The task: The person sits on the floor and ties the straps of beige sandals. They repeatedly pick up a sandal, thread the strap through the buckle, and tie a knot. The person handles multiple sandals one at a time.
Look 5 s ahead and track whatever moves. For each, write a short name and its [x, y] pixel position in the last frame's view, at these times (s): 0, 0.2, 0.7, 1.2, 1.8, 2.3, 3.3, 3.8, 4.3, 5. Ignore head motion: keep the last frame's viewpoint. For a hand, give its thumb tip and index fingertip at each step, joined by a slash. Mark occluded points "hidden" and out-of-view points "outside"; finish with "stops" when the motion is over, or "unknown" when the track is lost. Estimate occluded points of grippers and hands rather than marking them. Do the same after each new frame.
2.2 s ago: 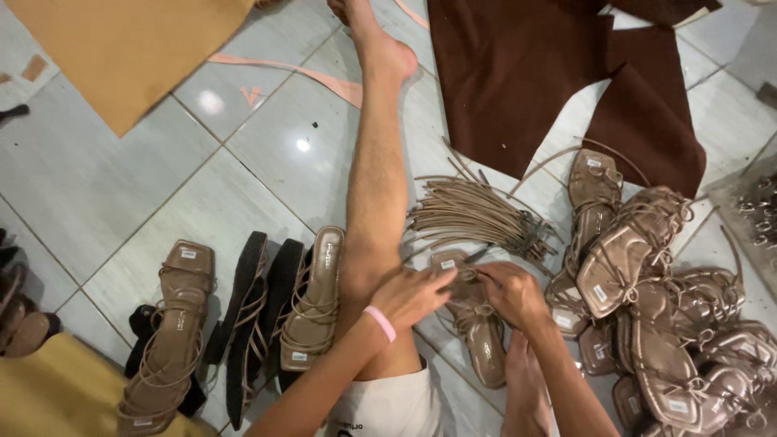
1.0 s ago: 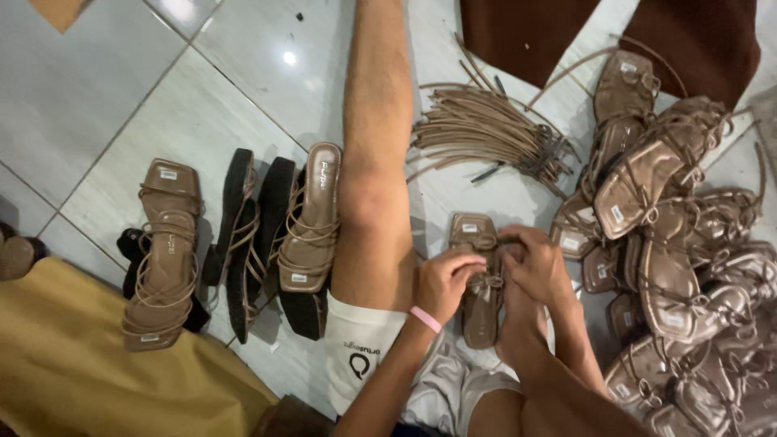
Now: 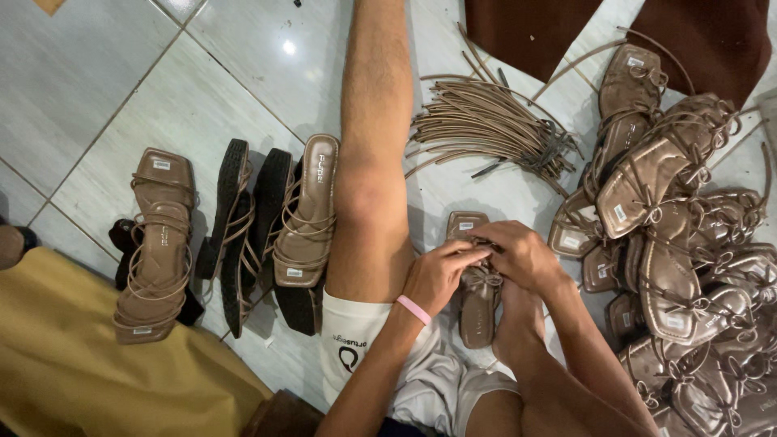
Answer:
left hand: [468, 259]/[486, 250] [472, 255]/[471, 245] [461, 252]/[475, 239] [467, 252]/[477, 243] [466, 244]/[470, 242] [482, 236]/[481, 230] [480, 245]/[479, 234] [487, 239]/[480, 233] [478, 234]/[474, 233] [475, 232]/[470, 231]
right hand: [492, 254]/[474, 229] [487, 249]/[487, 229] [486, 246]/[487, 227] [486, 249]/[484, 229] [495, 248]/[493, 232] [502, 238]/[495, 229] [505, 243]/[499, 229] [501, 242]/[496, 234] [501, 233]/[497, 226] [478, 246]/[482, 233]

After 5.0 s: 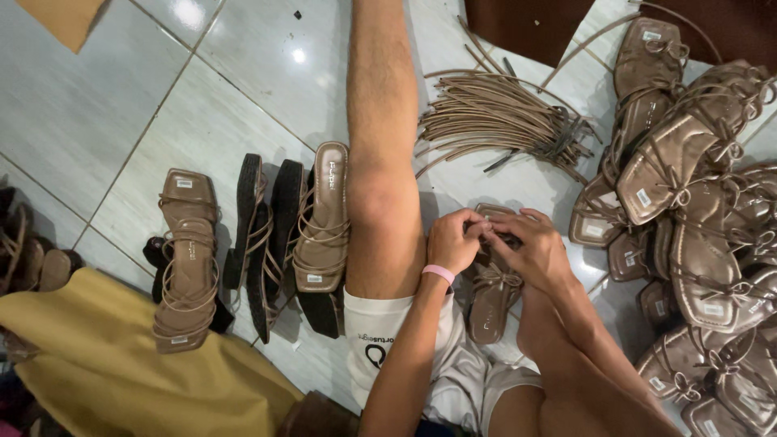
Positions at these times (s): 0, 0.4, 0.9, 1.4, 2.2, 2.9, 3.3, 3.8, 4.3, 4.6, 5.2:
left hand: [487, 223]/[482, 222] [490, 227]/[481, 225] [487, 222]/[483, 222] [486, 223]/[478, 226] [487, 214]/[482, 219] [493, 221]/[487, 225] [487, 221]/[479, 228] [491, 246]/[489, 226] [483, 252]/[490, 225] [486, 237]/[485, 225] [485, 222]/[479, 225]
right hand: [490, 237]/[493, 224] [490, 244]/[492, 225] [488, 235]/[494, 223] [489, 243]/[491, 226] [508, 232]/[498, 230] [493, 242]/[502, 219] [487, 240]/[495, 233] [503, 253]/[503, 241] [512, 242]/[503, 240] [509, 248]/[505, 242] [489, 240]/[494, 228]

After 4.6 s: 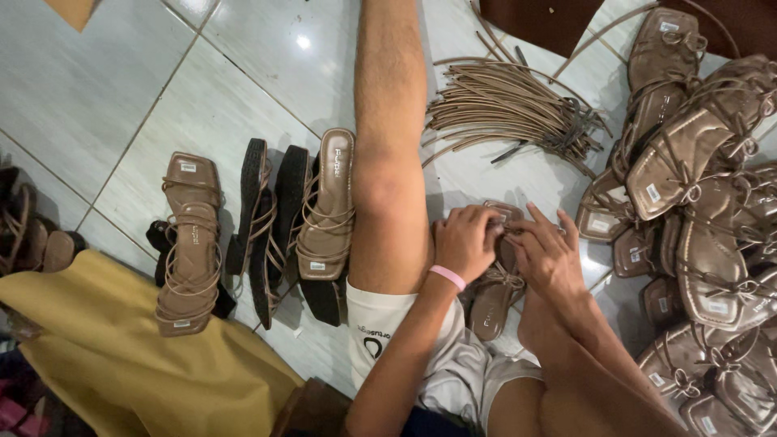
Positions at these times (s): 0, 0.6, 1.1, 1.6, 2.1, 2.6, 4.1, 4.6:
left hand: [494, 230]/[494, 218] [494, 215]/[487, 218] [500, 221]/[488, 220] [492, 218]/[484, 224] [501, 238]/[492, 213] [484, 230]/[493, 219] [481, 234]/[490, 198] [489, 232]/[480, 198]
right hand: [518, 242]/[514, 236] [497, 233]/[503, 221] [499, 242]/[507, 219] [495, 237]/[501, 225] [515, 242]/[514, 227] [520, 241]/[506, 232] [520, 228]/[518, 212] [528, 226]/[524, 217]

